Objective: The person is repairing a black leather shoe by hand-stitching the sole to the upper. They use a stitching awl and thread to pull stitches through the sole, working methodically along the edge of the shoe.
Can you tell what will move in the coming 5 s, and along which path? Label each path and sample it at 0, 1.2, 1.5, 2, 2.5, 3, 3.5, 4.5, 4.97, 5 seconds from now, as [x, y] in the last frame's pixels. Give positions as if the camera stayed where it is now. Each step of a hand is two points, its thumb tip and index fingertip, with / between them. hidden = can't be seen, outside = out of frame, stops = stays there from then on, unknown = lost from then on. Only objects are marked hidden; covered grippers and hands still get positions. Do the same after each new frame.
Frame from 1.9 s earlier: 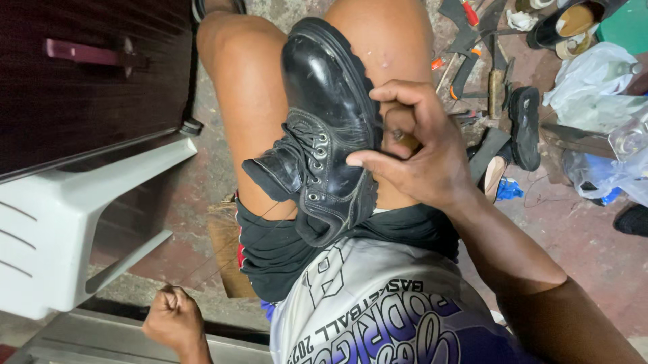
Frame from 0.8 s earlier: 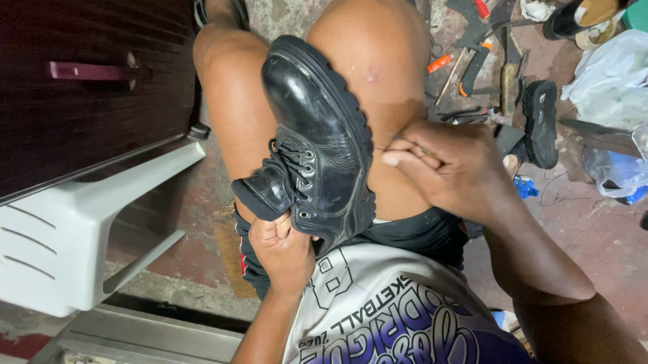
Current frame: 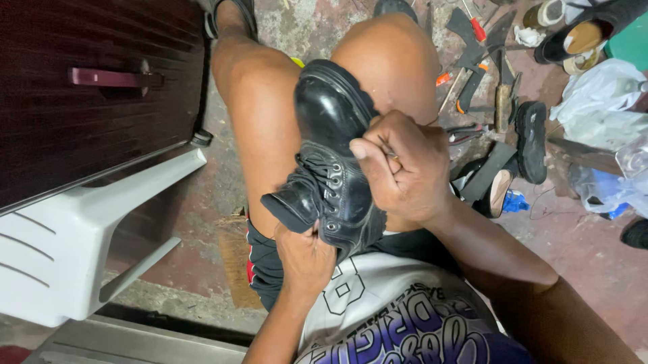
black leather lace-up shoe: [334, 167] [341, 179] [337, 183] [337, 182] [344, 179] [349, 180] [373, 167] [343, 186] [337, 188] [336, 188]
wooden-handled stitching awl: [393, 157] [476, 142] [442, 195] [394, 169] [371, 159] [397, 166] [448, 168] [391, 179] [384, 177] [382, 178]
black stitching thread: hidden [416, 145] [416, 145] [416, 145] [416, 145] hidden hidden [272, 242] hidden hidden
left hand: [333, 211]/[335, 203] [328, 217]/[338, 194] [328, 221]/[339, 204] [335, 223]/[347, 209] [346, 226]/[355, 231] [250, 265]/[271, 265] [300, 250]/[280, 226] [339, 209]/[346, 197] [338, 200]/[348, 184] [338, 200]/[349, 184]
right hand: [353, 142]/[373, 152] [496, 131]/[471, 124] [422, 183]/[406, 166] [414, 180]/[393, 156] [398, 170]/[389, 163] [409, 171]/[407, 162] [425, 166]/[426, 161] [405, 185]/[396, 172] [413, 183]/[402, 177] [414, 182]/[401, 176]

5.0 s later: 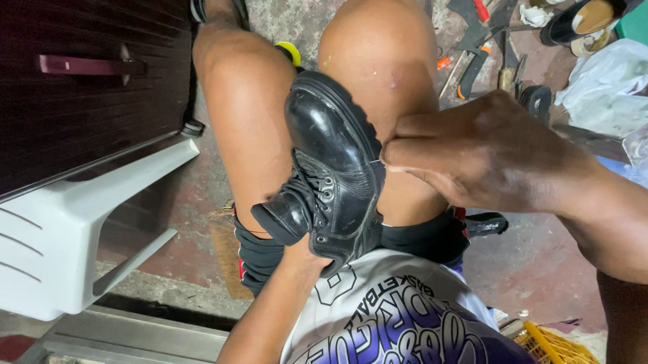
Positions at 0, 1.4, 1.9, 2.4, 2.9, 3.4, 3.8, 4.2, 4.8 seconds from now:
black leather lace-up shoe: [332, 174] [332, 172] [318, 142] [342, 154] [315, 148] [312, 155] [343, 173] [344, 166] [330, 173]
wooden-handled stitching awl: [380, 162] [486, 126] [429, 163] [450, 168] [453, 167] [456, 164] [459, 163] [431, 145] [407, 159]
black stitching thread: hidden [410, 146] [418, 136] [403, 169] [406, 143] [407, 137] [412, 157] [276, 242] [271, 227]
left hand: [334, 186]/[345, 170] [287, 254]/[288, 236] [402, 177]/[404, 155] [356, 171]/[354, 132] [408, 197]/[378, 110] [409, 190]/[370, 104] [270, 232]/[243, 183] [269, 241]/[273, 257] [235, 263]/[230, 287]
right hand: [414, 166]/[400, 160] [439, 139]/[489, 129] [419, 174]/[467, 155] [415, 187]/[426, 176] [433, 115]/[438, 110] [478, 135]/[465, 104] [454, 152]/[435, 112] [388, 170]/[410, 109] [361, 180]/[383, 122]

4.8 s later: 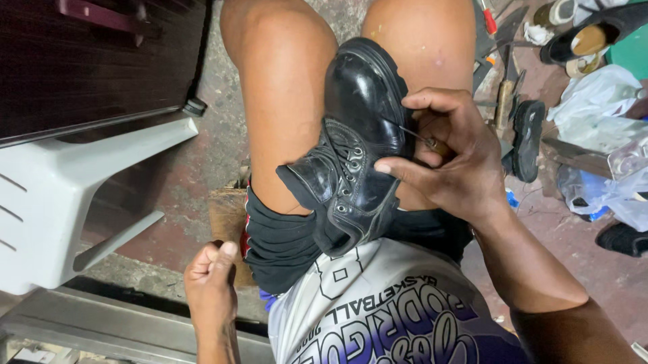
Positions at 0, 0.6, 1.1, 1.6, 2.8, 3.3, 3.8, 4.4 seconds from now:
black leather lace-up shoe: [356, 150] [367, 143] [352, 148] [347, 156] [352, 164] [351, 154] stops
wooden-handled stitching awl: [433, 145] [439, 135] [452, 159] [450, 151] [458, 87] [460, 158] [417, 132] hidden
black stitching thread: [278, 207] [348, 171] [427, 129] [419, 147] hidden [448, 100] [448, 100] hidden
left hand: [233, 244]/[225, 269] [277, 220]/[277, 210] [342, 197]/[336, 190] [316, 196]/[316, 189] [328, 225]/[331, 206] [352, 206]/[353, 158] [353, 225]/[358, 196] [369, 223]/[375, 195]
right hand: [381, 163]/[414, 104] [388, 157]/[422, 97] [414, 189]/[438, 97] [425, 160]/[435, 147] [442, 84]/[436, 110] [440, 147]/[429, 125] [449, 151]/[431, 125] [403, 139]/[408, 133]

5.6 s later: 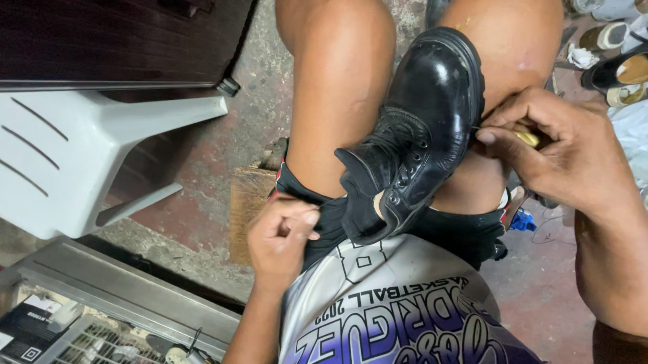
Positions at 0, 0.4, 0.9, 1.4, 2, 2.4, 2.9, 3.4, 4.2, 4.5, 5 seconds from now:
black leather lace-up shoe: [420, 140] [408, 145] [392, 161] [392, 157] [393, 148] [399, 147] [464, 83] [497, 105] [447, 66] [456, 68] [405, 143]
wooden-handled stitching awl: [518, 136] [512, 149] [470, 144] [460, 138] [516, 119] [552, 107] [521, 154] [473, 141] [489, 150] [494, 152] [493, 144]
black stitching thread: hidden hidden hidden hidden hidden [469, 127] [464, 147] [456, 143] [462, 165] [494, 107] [452, 146]
left hand: [312, 215]/[309, 211] [336, 199]/[350, 200] [395, 157]/[403, 149] [404, 153]/[413, 142] [373, 171]/[388, 152] [359, 213]/[370, 197] [470, 172]/[479, 134] [436, 118]/[448, 68] [473, 164]/[470, 48] [480, 162]/[487, 50] [324, 207]/[311, 201]
right hand: [489, 132]/[493, 131] [476, 148]/[478, 138] [480, 155]/[488, 141] [469, 149]/[459, 134] [473, 147]/[482, 136] [512, 117]/[591, 119] [489, 163]/[566, 164] [461, 156]/[482, 140] [632, 111]/[641, 75] [527, 144]/[529, 104] [448, 168]/[477, 110]

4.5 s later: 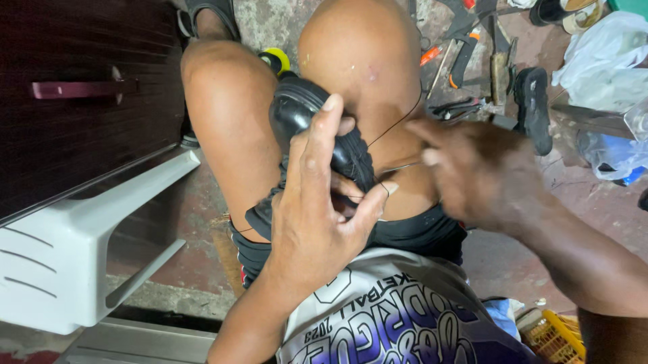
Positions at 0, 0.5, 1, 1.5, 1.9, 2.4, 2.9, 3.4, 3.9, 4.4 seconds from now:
black leather lace-up shoe: [294, 142] [304, 197] [311, 179] [316, 180] [313, 188] [317, 192] [300, 193] [315, 183] [331, 179] [338, 165]
wooden-handled stitching awl: [415, 164] [398, 168] [378, 152] [384, 155] [392, 169] [431, 158] [350, 156] [428, 120] [457, 142] [432, 147]
black stitching thread: [390, 129] [383, 161] [302, 223] [336, 183] [375, 137] [386, 156] [397, 98] [397, 107] [397, 117] [397, 117]
left hand: [385, 191]/[330, 106] [274, 257]/[260, 256] [232, 280]/[229, 305] [310, 229]/[307, 217] [292, 237]/[301, 244] [293, 246]/[293, 226] [298, 239]/[297, 238] [133, 232]/[121, 232] [295, 68]/[298, 38] [310, 57]/[325, 45]
right hand: [444, 147]/[431, 110] [365, 199]/[372, 138] [338, 174]/[349, 119] [355, 186]/[370, 114] [361, 205]/[369, 126] [394, 163]/[403, 167] [317, 146]/[336, 153] [445, 79]/[412, 100] [437, 136]/[422, 119] [403, 144]/[381, 126]

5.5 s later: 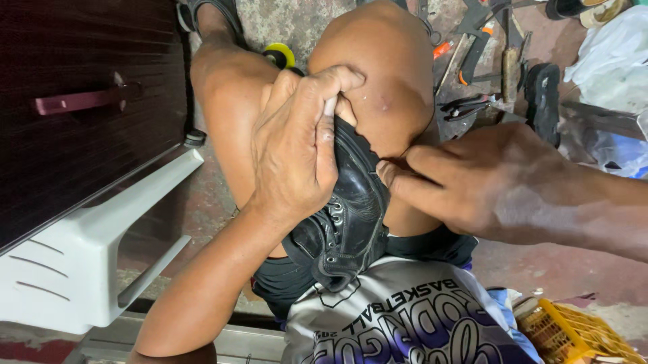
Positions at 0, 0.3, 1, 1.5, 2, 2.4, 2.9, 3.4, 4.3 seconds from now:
black leather lace-up shoe: [349, 202] [348, 197] [360, 181] [386, 164] [387, 160] [388, 165] [362, 172] [354, 185] [349, 185]
wooden-handled stitching awl: [390, 169] [375, 171] [404, 165] [462, 160] [467, 162] [481, 171] [417, 200] [404, 204] [394, 196]
black stitching thread: [417, 136] [374, 158] [257, 218] hidden hidden hidden hidden hidden hidden
left hand: [328, 105]/[349, 83] [326, 103]/[344, 84] [198, 207]/[200, 172] [296, 285]/[292, 284] [290, 282]/[266, 266] [275, 313]/[277, 306] [342, 235]/[353, 227] [346, 211]/[357, 201] [339, 233]/[348, 219]
right hand: [434, 185]/[393, 168] [428, 184]/[395, 168] [417, 176]/[419, 163] [433, 158]/[443, 156] [436, 160]/[445, 160] [446, 166]/[448, 163] [434, 213]/[427, 200] [422, 217]/[418, 203] [431, 204]/[415, 190]

